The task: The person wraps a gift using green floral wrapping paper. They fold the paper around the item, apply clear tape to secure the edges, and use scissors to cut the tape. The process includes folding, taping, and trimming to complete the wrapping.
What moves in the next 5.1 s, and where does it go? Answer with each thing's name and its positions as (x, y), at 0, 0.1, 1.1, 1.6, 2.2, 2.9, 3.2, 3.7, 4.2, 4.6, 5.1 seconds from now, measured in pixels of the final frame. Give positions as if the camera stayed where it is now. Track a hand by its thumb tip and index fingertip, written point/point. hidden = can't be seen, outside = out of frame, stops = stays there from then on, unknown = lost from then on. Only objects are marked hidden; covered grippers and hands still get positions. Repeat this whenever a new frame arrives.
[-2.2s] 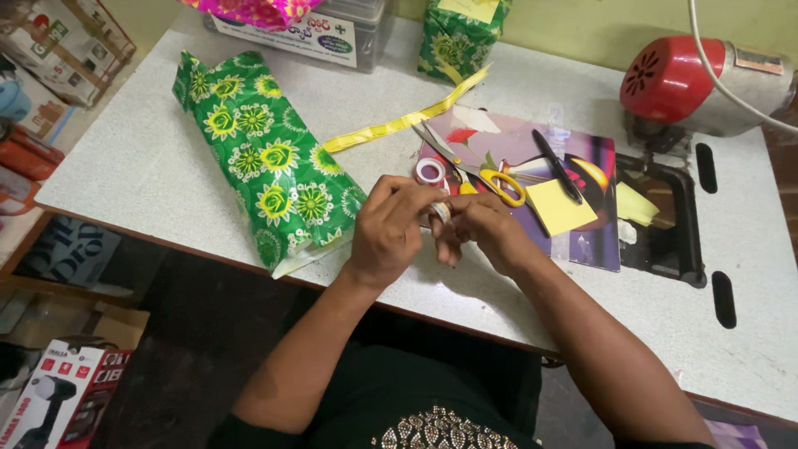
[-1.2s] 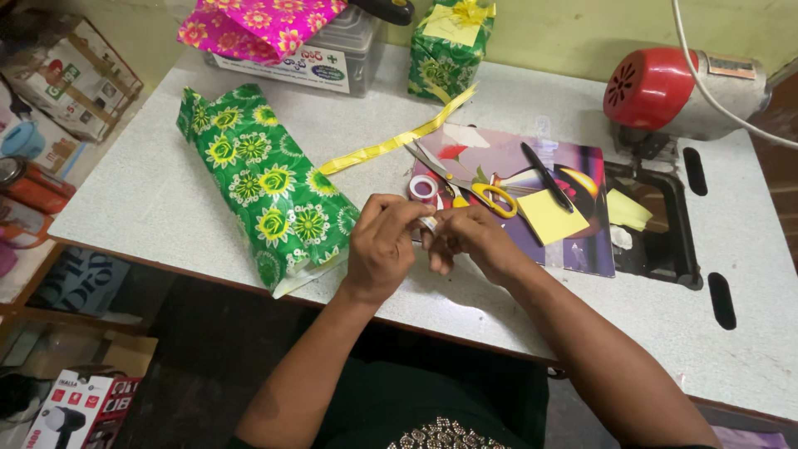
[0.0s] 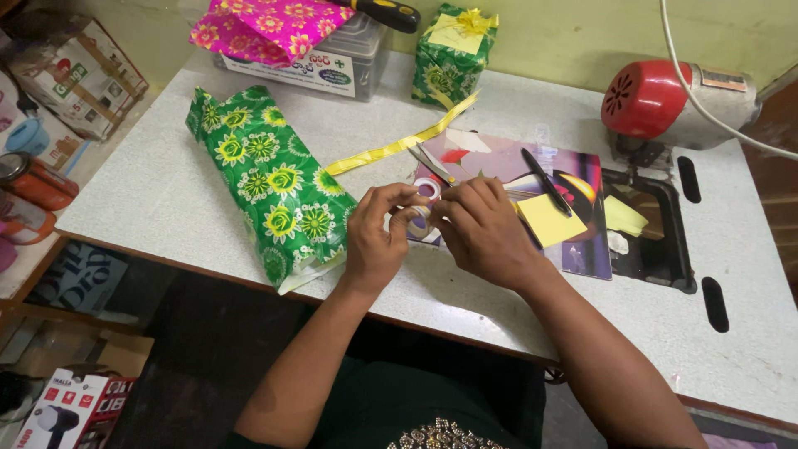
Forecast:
small roll of clear tape: (416, 221) (418, 219) (359, 256) (257, 232) (241, 185) (239, 190) (234, 190) (237, 193) (235, 190) (236, 192) (245, 187)
left hand: (410, 204)/(412, 188) (411, 204)/(412, 188) (367, 268)/(360, 234) (261, 236)/(250, 233) (240, 186)/(238, 182) (238, 190)/(234, 183) (235, 189)/(233, 183) (239, 191)/(237, 187) (241, 189)/(235, 188) (233, 194)/(231, 183) (242, 195)/(235, 169)
right hand: (439, 224)/(435, 208) (440, 224)/(436, 206) (370, 236)/(378, 215) (303, 215)/(302, 175) (277, 150)/(268, 174) (274, 165)/(265, 167) (262, 170)/(258, 169) (272, 185)/(262, 172) (273, 181)/(268, 183) (271, 190)/(268, 172) (282, 181)/(275, 162)

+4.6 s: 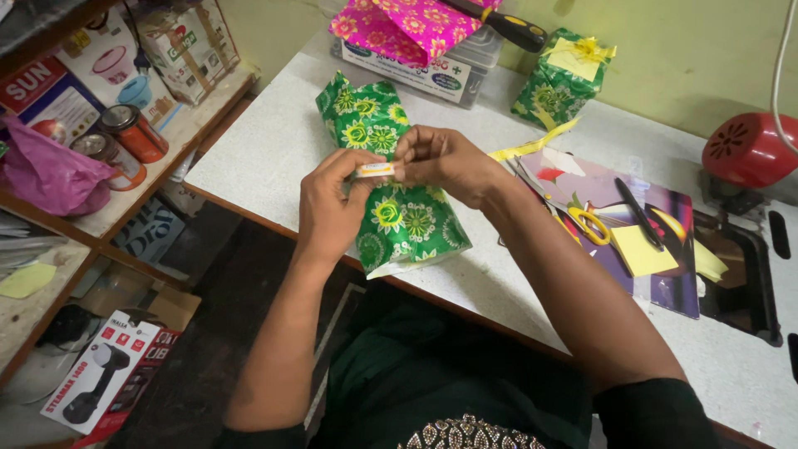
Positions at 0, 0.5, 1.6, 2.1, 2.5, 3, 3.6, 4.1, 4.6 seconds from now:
left hand: (379, 173)/(380, 162) (382, 175)/(384, 150) (374, 160)/(378, 145) (379, 159)/(380, 147) (383, 169)/(383, 150) (372, 182)/(390, 156) (375, 186)/(392, 144) (374, 181)/(396, 148) (358, 197)/(377, 170)
right hand: (400, 175)/(400, 158) (403, 169)/(401, 150) (395, 170)/(394, 175) (398, 172)/(397, 176) (398, 172)/(399, 171) (392, 179)/(400, 168) (399, 178)/(397, 171) (421, 195)/(391, 189) (422, 185)/(393, 172)

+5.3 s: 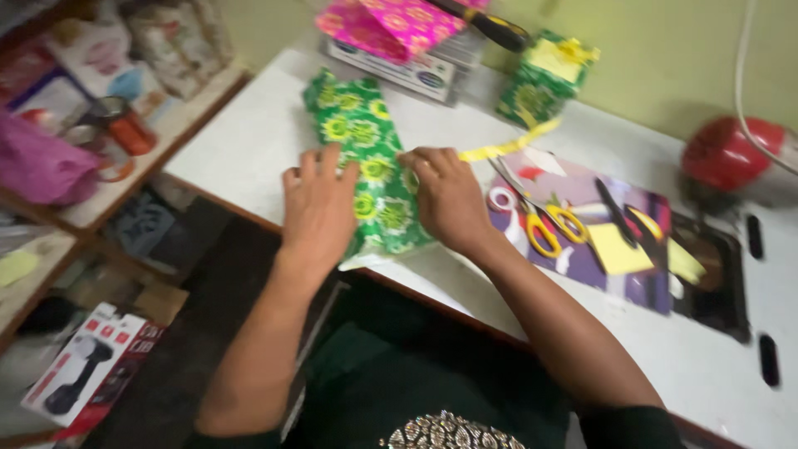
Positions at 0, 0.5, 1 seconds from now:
small roll of clear tape: (338, 177) (335, 178) (317, 167)
left hand: (344, 193)/(351, 170) (327, 198)/(340, 152) (327, 160)/(321, 164)
right hand: (425, 185)/(403, 160) (533, 217)/(533, 203) (549, 216)/(565, 190)

